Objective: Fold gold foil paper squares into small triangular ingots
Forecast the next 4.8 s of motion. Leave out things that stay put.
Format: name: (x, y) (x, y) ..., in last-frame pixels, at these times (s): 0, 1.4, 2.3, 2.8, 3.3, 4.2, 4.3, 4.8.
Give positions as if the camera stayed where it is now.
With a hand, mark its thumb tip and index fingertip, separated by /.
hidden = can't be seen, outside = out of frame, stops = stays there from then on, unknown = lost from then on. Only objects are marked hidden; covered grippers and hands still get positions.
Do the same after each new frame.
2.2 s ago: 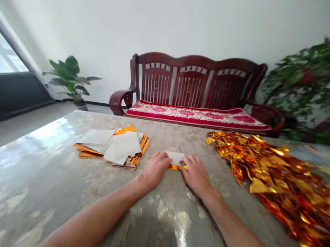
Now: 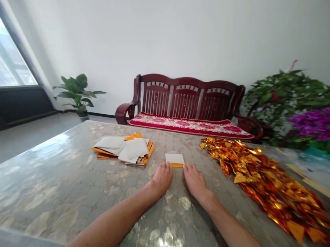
gold foil paper square with white back: (175, 161) (177, 164) (177, 164) (179, 167) (178, 177) (174, 169) stops
left hand: (169, 171)/(171, 166) (166, 168)/(171, 163) (175, 173)/(176, 173) (170, 169)/(174, 170) (174, 176)/(174, 176) (170, 180)/(174, 173) (168, 176)/(173, 173) (170, 176)/(173, 174)
right hand: (188, 172)/(184, 168) (185, 171)/(185, 171) (182, 173)/(182, 174) (171, 183)/(170, 179) (186, 171)/(180, 168) (182, 173)/(181, 173) (182, 172)/(181, 173) (185, 173)/(184, 177)

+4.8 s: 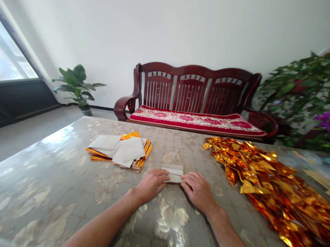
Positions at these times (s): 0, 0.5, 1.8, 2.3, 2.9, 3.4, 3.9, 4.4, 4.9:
left hand: (167, 183)/(171, 180) (167, 179)/(168, 181) (162, 171)/(162, 172) (162, 170)/(162, 172) (162, 170)/(161, 167) (168, 178)/(176, 177) (169, 182)/(175, 179) (167, 180)/(170, 180) (168, 179)/(169, 169)
right hand: (183, 181)/(182, 185) (180, 177)/(178, 179) (182, 171)/(181, 174) (181, 172)/(181, 174) (181, 172)/(181, 175) (181, 172)/(181, 174) (182, 172)/(183, 170) (183, 173)/(181, 167) (183, 171)/(182, 174)

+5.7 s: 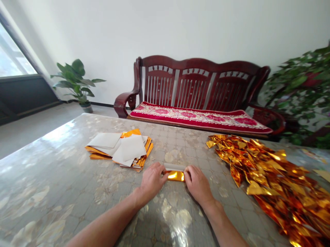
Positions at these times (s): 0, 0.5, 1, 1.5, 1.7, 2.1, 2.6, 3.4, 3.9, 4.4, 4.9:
left hand: (167, 173)/(164, 176) (165, 172)/(164, 174) (165, 171)/(163, 173) (165, 171)/(163, 170) (164, 171)/(165, 166) (172, 179)/(180, 177) (172, 184)/(179, 179) (172, 190)/(177, 178) (172, 197)/(169, 178) (171, 190)/(173, 188) (164, 177)/(173, 180)
right hand: (186, 171)/(186, 175) (186, 171)/(186, 175) (185, 172)/(185, 176) (185, 171)/(185, 176) (185, 171)/(185, 176) (184, 171)/(185, 173) (185, 170)/(187, 171) (182, 185)/(176, 178) (183, 185)/(178, 175) (178, 183)/(176, 180) (176, 184)/(174, 185)

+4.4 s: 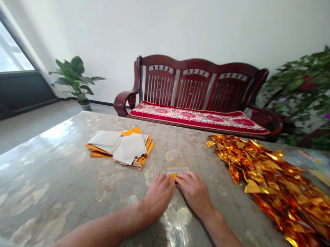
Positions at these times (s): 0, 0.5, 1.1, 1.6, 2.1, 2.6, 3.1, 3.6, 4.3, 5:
left hand: (171, 188)/(173, 186) (164, 175)/(173, 178) (172, 181)/(173, 177) (165, 177)/(174, 177) (170, 176)/(172, 178) (166, 172)/(171, 174) (165, 172)/(169, 173) (169, 171)/(168, 174) stops
right hand: (179, 182)/(176, 179) (176, 182)/(175, 183) (177, 179)/(177, 182) (176, 178)/(176, 183) (175, 179)/(174, 178) (177, 174)/(178, 178) (178, 173)/(179, 176) (179, 173)/(178, 176) stops

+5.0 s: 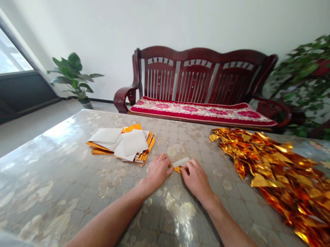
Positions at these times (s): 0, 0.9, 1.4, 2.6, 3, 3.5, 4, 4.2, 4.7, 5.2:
gold foil paper square with white back: (178, 165) (178, 166) (180, 166) (188, 171) stops
left hand: (171, 167)/(170, 167) (171, 167)/(171, 166) (176, 176)/(179, 176) (186, 178)/(188, 174) stops
right hand: (183, 167)/(184, 172) (183, 168)/(184, 170) (182, 168)/(185, 170) (191, 165)/(190, 166) (192, 165)/(193, 165) (192, 163)/(192, 165) (190, 164)/(191, 164) (190, 164)/(190, 165) stops

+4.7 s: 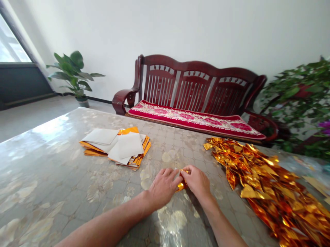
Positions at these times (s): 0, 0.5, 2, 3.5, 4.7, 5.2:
right hand: (183, 171)/(183, 172) (184, 171)/(182, 173) (184, 172)/(180, 172) (185, 176)/(179, 173) (187, 174)/(184, 174) (186, 178)/(185, 179)

